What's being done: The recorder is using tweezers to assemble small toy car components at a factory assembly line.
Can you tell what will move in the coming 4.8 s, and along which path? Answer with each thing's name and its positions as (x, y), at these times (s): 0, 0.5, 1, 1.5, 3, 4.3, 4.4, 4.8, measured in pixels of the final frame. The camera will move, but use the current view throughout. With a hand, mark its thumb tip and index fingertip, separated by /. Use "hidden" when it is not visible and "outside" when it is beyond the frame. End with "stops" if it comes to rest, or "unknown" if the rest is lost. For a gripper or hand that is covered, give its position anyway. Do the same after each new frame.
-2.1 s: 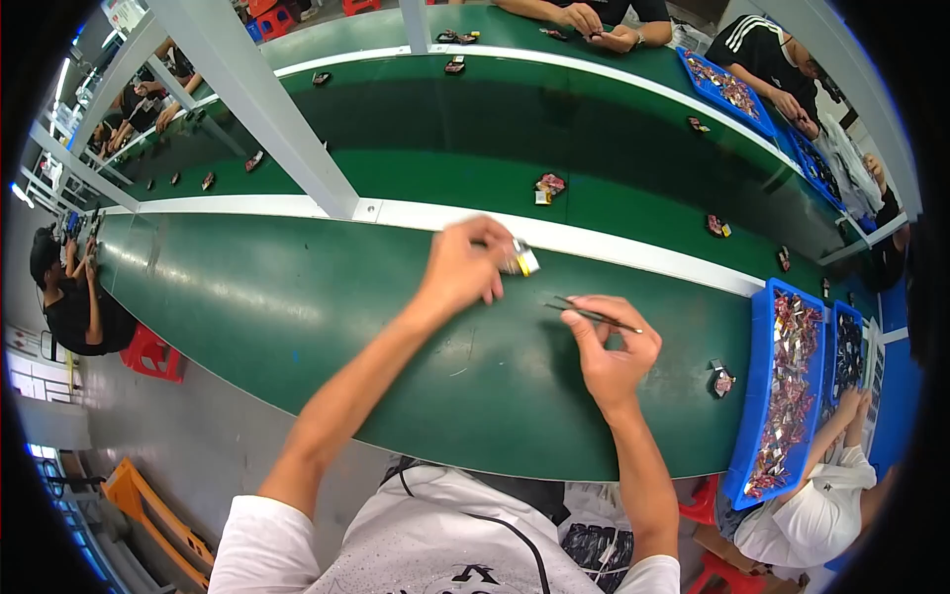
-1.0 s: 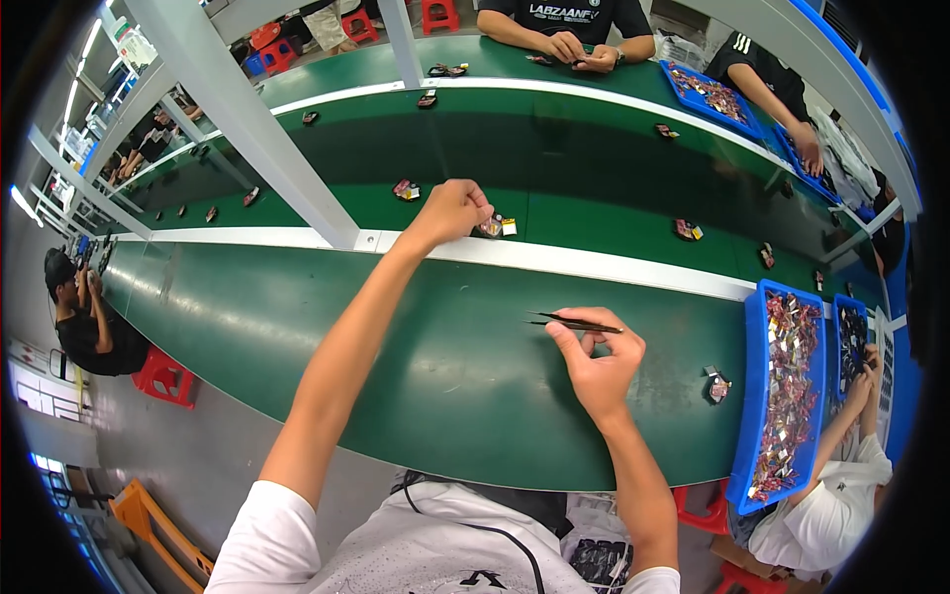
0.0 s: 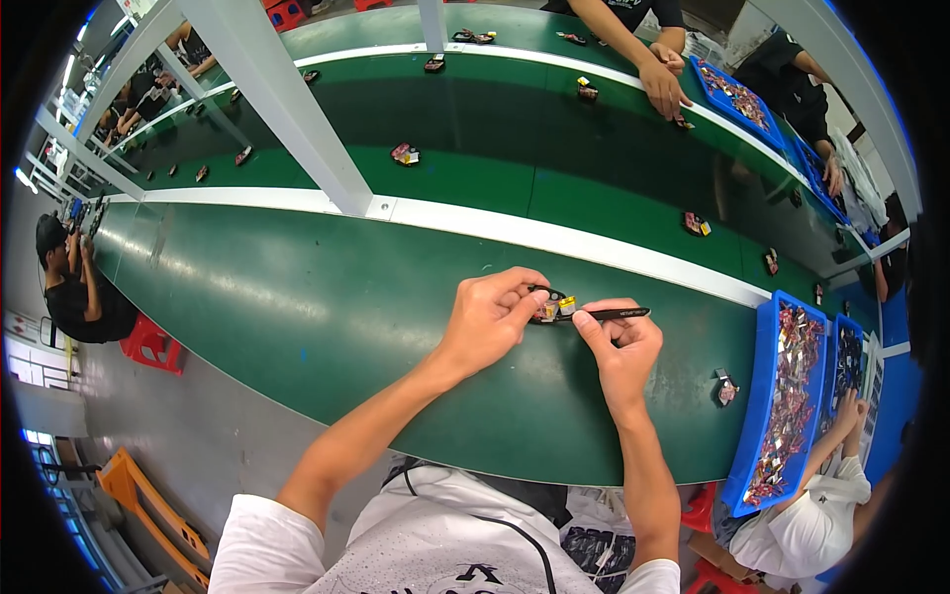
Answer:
black tweezers: (609, 313) (611, 312) (616, 312) (613, 327) (598, 334) (613, 318) (617, 313) (608, 322)
small black toy car component: (552, 306) (557, 307) (559, 305) (563, 306) (563, 303) (539, 226) (500, 171) (471, 154)
left hand: (539, 299)/(544, 288) (544, 301)/(549, 289) (545, 294)/(555, 288) (545, 294)/(558, 286) (548, 298)/(554, 285) (521, 215)/(520, 212) (484, 162)/(483, 159) (583, 168)/(573, 169)
right hand: (579, 314)/(587, 310) (583, 312)/(588, 308) (586, 313)/(591, 308) (579, 320)/(587, 316) (571, 326)/(582, 322) (589, 309)/(603, 305) (592, 307)/(605, 300) (583, 312)/(598, 306)

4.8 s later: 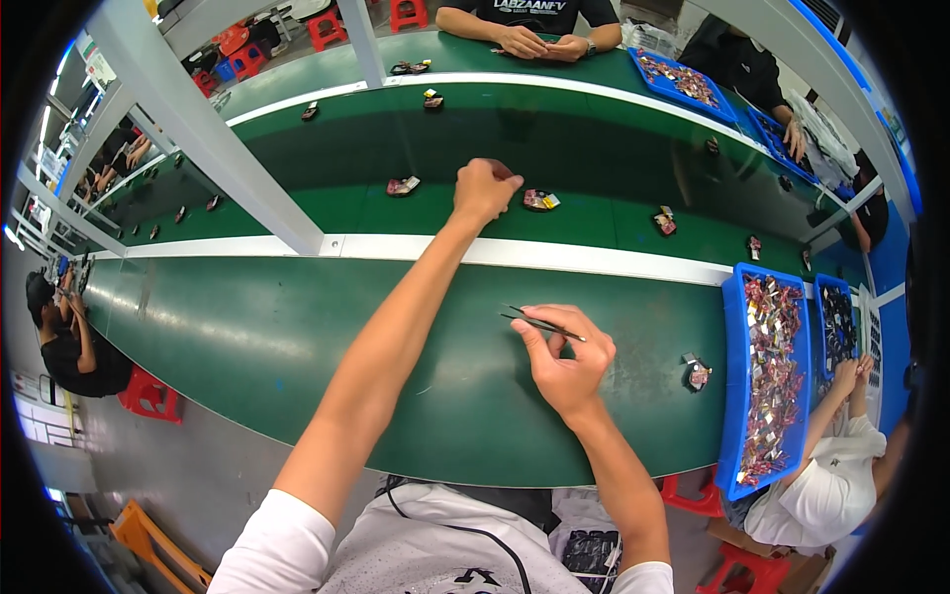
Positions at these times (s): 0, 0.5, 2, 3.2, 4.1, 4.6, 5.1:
small black toy car component: (540, 199) (519, 235) (476, 308) (489, 314) (493, 311) (497, 315) (504, 317)
left hand: (518, 180)/(509, 182) (504, 219)/(495, 219) (491, 304)/(492, 296) (485, 301)/(496, 299) (483, 298)/(492, 295) (484, 301)/(493, 299) (493, 305)/(499, 301)
right hand: (520, 319)/(533, 311) (525, 319)/(537, 310) (527, 313)/(531, 308) (518, 326)/(525, 322) (517, 327)/(526, 318) (514, 332)/(522, 325) (514, 332)/(519, 329)

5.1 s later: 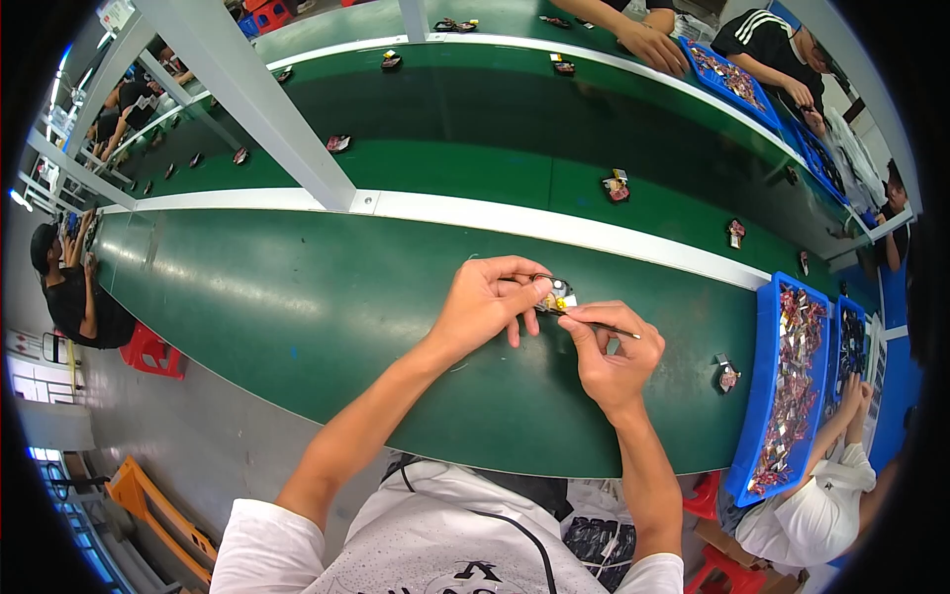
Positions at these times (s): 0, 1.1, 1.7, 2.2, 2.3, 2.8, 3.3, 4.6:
black tweezers: (600, 325) (602, 309) (607, 307) (609, 302) (608, 301) (606, 301) (608, 297) (607, 311)
small black toy car component: (555, 297) (367, 139) stops
small black toy car component: (616, 186) (589, 178) (559, 226) (546, 290) (546, 291) (548, 287) (553, 292) (554, 295)
left hand: (545, 283)/(550, 279) (574, 181)/(559, 184) (539, 220)/(536, 223) (536, 277)/(534, 274) (538, 279)/(535, 275) (540, 276)/(538, 272) (544, 281)/(544, 273) (545, 276)/(556, 275)
right hand: (567, 315)/(574, 313) (577, 301)/(593, 296) (578, 302)/(594, 293) (576, 300)/(585, 295) (576, 299)/(583, 295) (576, 299)/(586, 293) (580, 295)/(585, 292) (574, 307)/(583, 303)

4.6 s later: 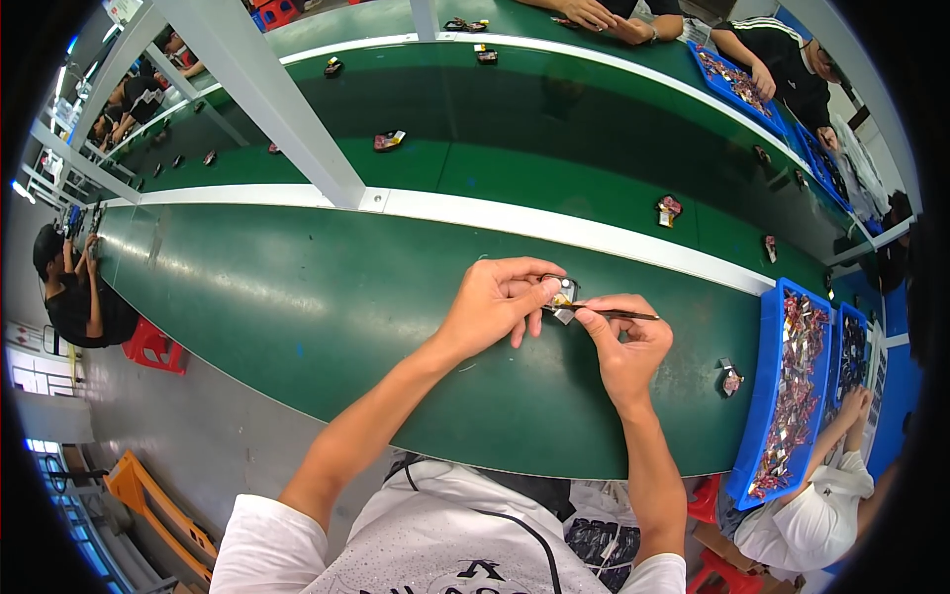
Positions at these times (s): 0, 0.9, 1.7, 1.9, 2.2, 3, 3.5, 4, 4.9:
black tweezers: (613, 313) (607, 319) (603, 309) (590, 312) (578, 319) (570, 319) (618, 304) (607, 303) (608, 301)
small black toy car component: (561, 297) (560, 296) (505, 185) (450, 135) (425, 145) stops
small black toy car component: (668, 209) (668, 209) (668, 209) (668, 209) (668, 209) (587, 214) (547, 301) (553, 297) (560, 299)
left hand: (553, 278)/(563, 277) (552, 285)/(559, 278) (495, 173)/(494, 172) (444, 124)/(422, 127) (608, 171)/(615, 162) (545, 191)/(540, 198) (532, 281)/(533, 279) (536, 284)/(538, 279) (539, 290)/(543, 285)
right hand: (581, 310)/(589, 305) (579, 312)/(588, 307) (579, 303)/(595, 297) (567, 307)/(582, 301) (557, 315)/(570, 310) (548, 318)/(559, 309) (588, 303)/(598, 298) (577, 306)/(586, 299) (580, 304)/(585, 300)

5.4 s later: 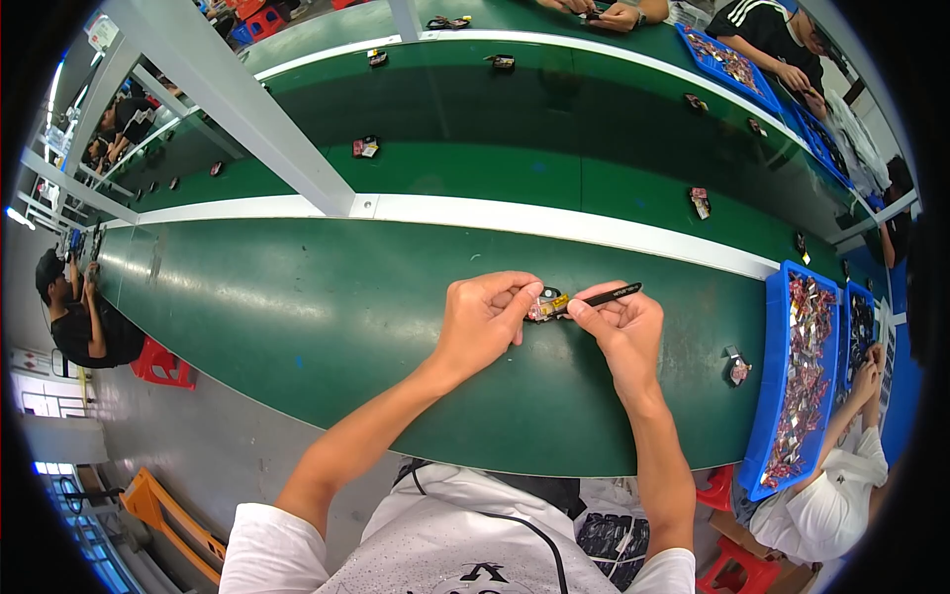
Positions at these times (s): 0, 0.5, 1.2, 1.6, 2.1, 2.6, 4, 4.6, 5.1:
black tweezers: (604, 297) (613, 303) (606, 313) (607, 313) (605, 313) (600, 319) (600, 306) (584, 311) (580, 309)
small black toy car component: (549, 304) (554, 296) (553, 295) (553, 295) (550, 295) (551, 297) (483, 173) (406, 144) (406, 144)
small black toy car component: (699, 202) (699, 202) (699, 202) (699, 202) (699, 202) (699, 202) (699, 202) (699, 202) (627, 191)
left hand: (535, 287)/(538, 286) (538, 285)/(551, 281) (536, 285)/(551, 275) (535, 288)/(547, 274) (533, 286)/(544, 277) (532, 286)/(545, 277) (476, 169)/(473, 161) (598, 150)/(596, 148) (584, 166)/(573, 165)

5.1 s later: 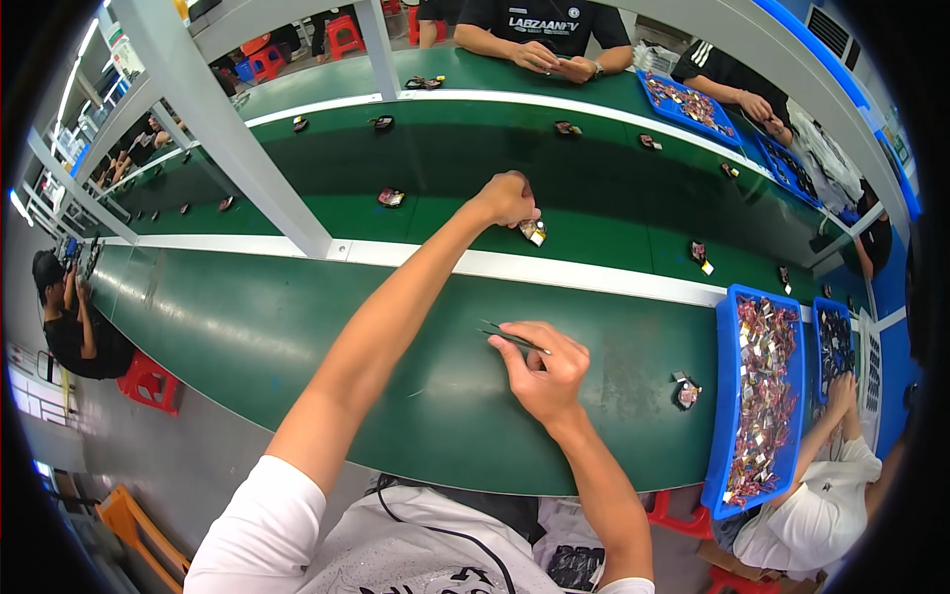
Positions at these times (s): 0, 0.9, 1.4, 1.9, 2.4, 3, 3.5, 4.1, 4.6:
black tweezers: (517, 339) (534, 338) (538, 336) (539, 334) (541, 331) (538, 343) (535, 344) (538, 338) (527, 348)
small black toy car component: (530, 229) (418, 321) (418, 315) stops
left hand: (536, 215)/(525, 215) (477, 321)/(483, 322) stops

